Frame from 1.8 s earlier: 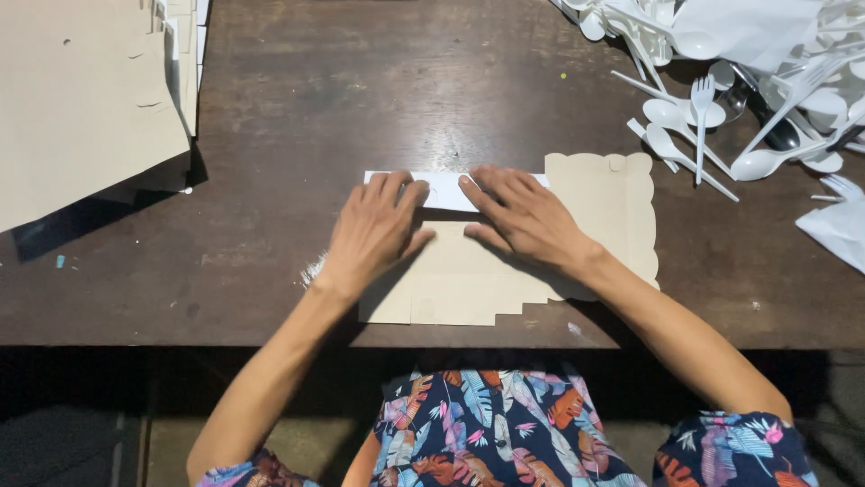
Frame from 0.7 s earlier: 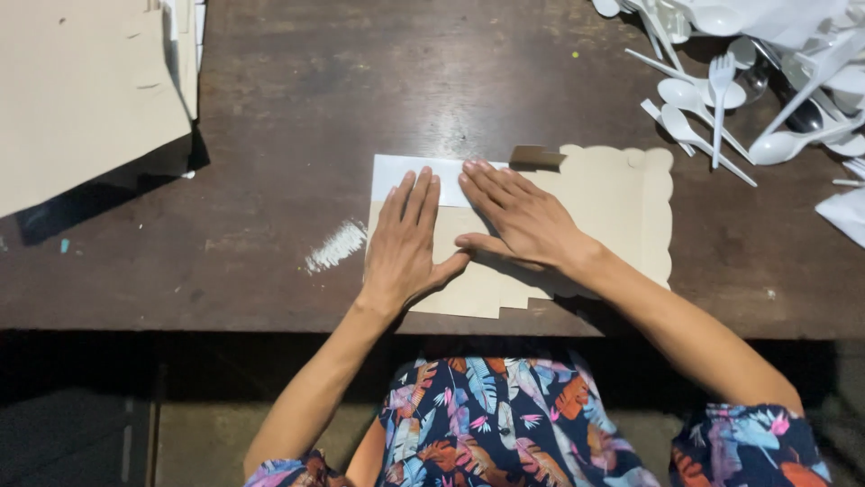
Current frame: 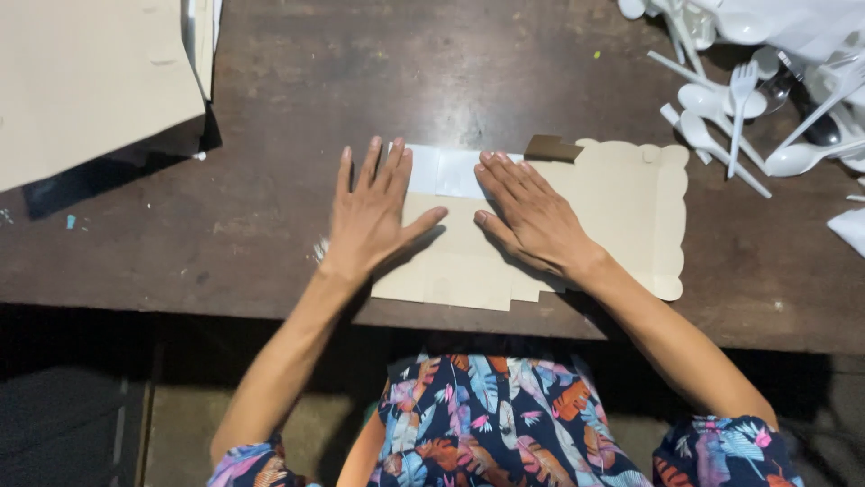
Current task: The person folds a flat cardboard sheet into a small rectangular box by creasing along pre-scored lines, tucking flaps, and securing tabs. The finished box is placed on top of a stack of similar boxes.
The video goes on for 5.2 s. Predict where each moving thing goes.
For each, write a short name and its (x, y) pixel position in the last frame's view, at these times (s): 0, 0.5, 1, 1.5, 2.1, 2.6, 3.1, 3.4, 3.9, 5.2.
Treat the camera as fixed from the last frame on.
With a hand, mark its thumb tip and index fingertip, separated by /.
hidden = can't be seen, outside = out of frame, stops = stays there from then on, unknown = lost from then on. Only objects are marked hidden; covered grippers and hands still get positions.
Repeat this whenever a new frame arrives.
beige die-cut cardboard box blank: (527, 227) (512, 213) (512, 209) (517, 203) (488, 207) (474, 211) (473, 216) stops
left hand: (451, 215)/(410, 155) (486, 218)/(454, 154) (487, 222)/(486, 133) (502, 219)/(512, 152) (505, 202)/(481, 150) (539, 183)/(540, 125) (559, 213)/(553, 170) (559, 209)/(562, 167) (590, 232)/(576, 178) (618, 237)/(580, 207)
right hand: (474, 217)/(473, 169) (518, 213)/(512, 171) (532, 185)/(534, 153) (490, 182)/(503, 140) (595, 164)/(607, 119) (602, 158)/(606, 143) (615, 188)/(600, 170) (642, 188)/(634, 171) (620, 209)/(610, 175) (537, 189)/(524, 167)

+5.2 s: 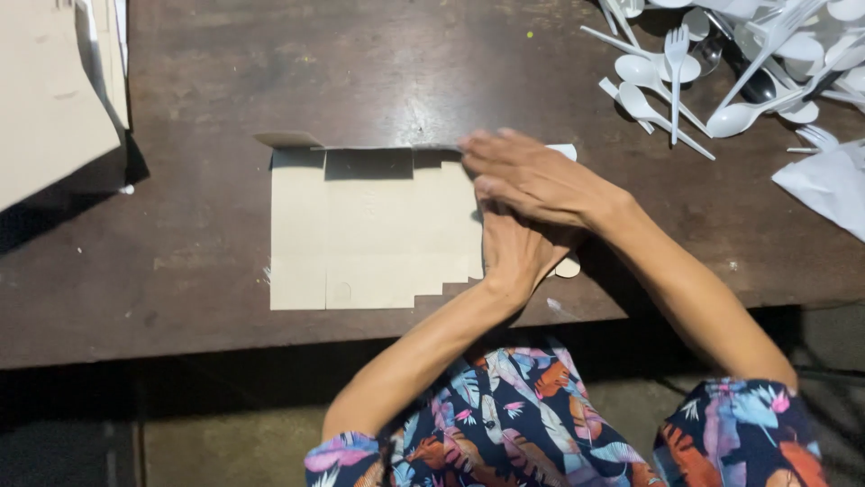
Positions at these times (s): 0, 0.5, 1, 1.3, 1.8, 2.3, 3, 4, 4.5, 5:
beige die-cut cardboard box blank: (424, 222) (423, 219) (429, 219) (426, 216) (426, 220) (430, 215) (454, 158) (509, 212) (511, 217) (509, 225)
left hand: (573, 222)/(534, 195) (580, 222)/(548, 159) (553, 226)/(521, 158) (552, 232)/(554, 146) (509, 231)/(482, 153) (511, 221)/(482, 150) (358, 117)/(369, 95) (406, 122)/(437, 95) (408, 128)/(414, 127) (443, 183)/(406, 143)
right hand: (484, 185)/(471, 163) (583, 198)/(556, 160) (565, 198)/(553, 158) (552, 203)/(544, 167) (528, 200)/(529, 163) (554, 184)/(569, 153) (545, 204)/(567, 183) (482, 154)/(495, 119) (478, 154)/(472, 149) (477, 178)/(465, 167)

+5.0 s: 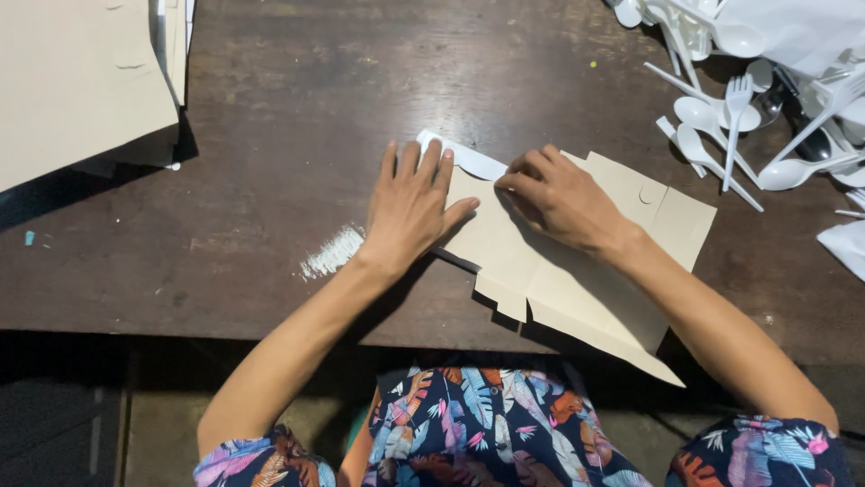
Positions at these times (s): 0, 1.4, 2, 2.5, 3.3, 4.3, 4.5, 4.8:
beige die-cut cardboard box blank: (541, 249) (482, 208) (470, 208) (470, 198) (498, 204) (496, 204) (495, 198) (490, 194)
left hand: (480, 199)/(447, 154) (496, 131)/(494, 79) (491, 130)/(491, 84) (495, 131)/(497, 84) (513, 152)/(543, 77) (528, 188)/(584, 175) (499, 221)/(554, 177) (523, 264)/(512, 200)
right hand: (513, 198)/(503, 185) (511, 157)/(536, 90) (497, 93)/(526, 39) (516, 76)/(544, 25) (559, 218)/(599, 170) (585, 276)/(607, 243) (581, 287)/(614, 262) (564, 315)/(603, 274)

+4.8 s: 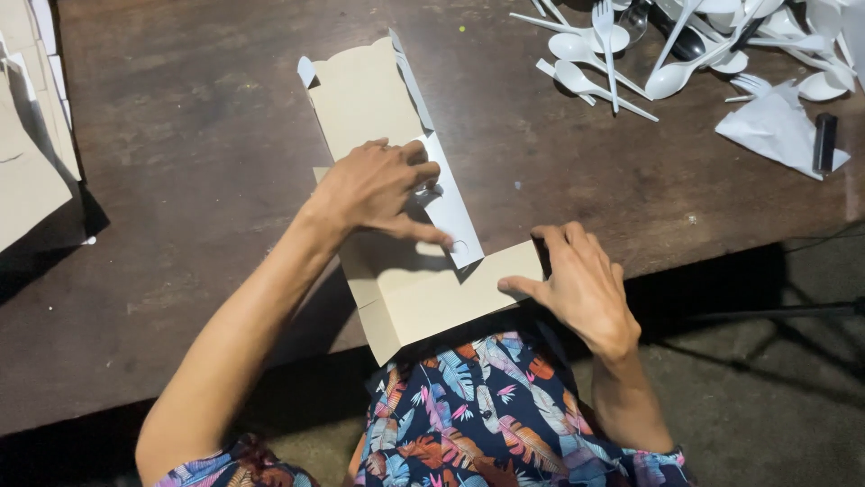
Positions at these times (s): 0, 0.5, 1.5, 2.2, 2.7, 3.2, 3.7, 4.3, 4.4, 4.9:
beige die-cut cardboard box blank: (403, 189) (389, 187) (383, 192) (382, 189) (378, 186) (380, 168) (382, 171) stops
left hand: (450, 248)/(429, 188) (434, 229)/(428, 170) (445, 308)/(432, 196) (449, 281)/(415, 238) (451, 278)/(418, 238) (446, 266)/(416, 219) (444, 265)/(410, 217) (442, 264)/(410, 220) (443, 263)/(412, 218) (446, 269)/(418, 215)
right hand: (507, 284)/(535, 234) (457, 307)/(469, 258) (423, 146)/(444, 102) (421, 140)/(427, 132) (470, 288)/(475, 232) (439, 147)/(462, 82) (462, 256)/(479, 170) (426, 119)/(458, 48) (432, 136)/(464, 63) (475, 308)/(480, 227)

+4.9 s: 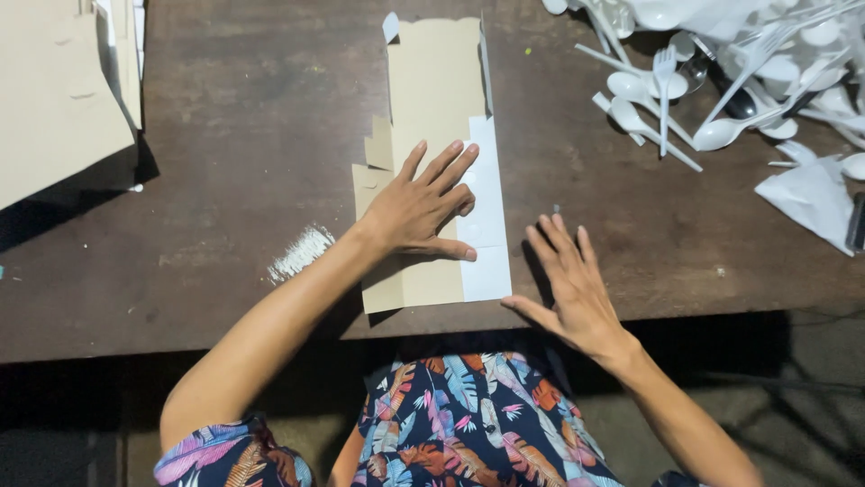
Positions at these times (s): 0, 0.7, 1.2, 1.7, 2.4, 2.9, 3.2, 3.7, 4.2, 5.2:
beige die-cut cardboard box blank: (437, 162) (435, 160) (437, 163) (435, 166) (427, 158) (426, 149) (424, 149) (428, 146) (431, 145) (426, 149)
left hand: (481, 261)/(459, 207) (332, 229)/(333, 203) (393, 282)/(384, 270) (480, 322)/(449, 303) (505, 235)/(487, 220) (507, 225)/(496, 221) (510, 224)/(504, 221) (515, 220)/(512, 216) (519, 222)/(514, 218) (508, 209)/(502, 176)
right hand: (501, 304)/(521, 226) (501, 216)/(521, 168) (518, 242)/(506, 228) (511, 241)/(505, 217) (516, 235)/(541, 186) (520, 218)/(528, 184) (518, 216)/(528, 188) (517, 213)/(533, 187) (514, 216)/(528, 193) (520, 213)/(518, 203)

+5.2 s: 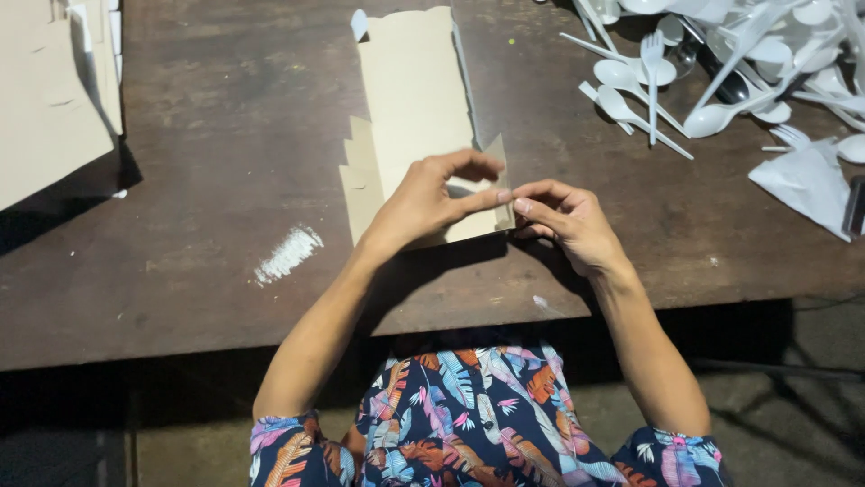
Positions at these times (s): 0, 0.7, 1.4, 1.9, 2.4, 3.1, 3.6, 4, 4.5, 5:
beige die-cut cardboard box blank: (422, 141) (406, 141) (393, 142) (400, 145) (400, 139) (406, 148) (407, 145) (442, 140) (450, 143) (454, 131)
left hand: (506, 199)/(499, 166) (370, 239)/(369, 241) (379, 234)/(375, 247) (392, 241)/(385, 251) (382, 233)/(389, 240) (407, 243)/(366, 229) (386, 222)/(352, 209) (373, 115)/(366, 127) (408, 105)/(371, 100) (416, 107)/(398, 104)
right hand: (519, 203)/(517, 193) (379, 245)/(370, 208) (388, 229)/(383, 176) (396, 233)/(387, 182) (394, 230)/(387, 210) (407, 234)/(417, 241) (437, 171)/(445, 158) (484, 101)/(509, 99) (495, 105)/(508, 89) (495, 102)/(516, 80)

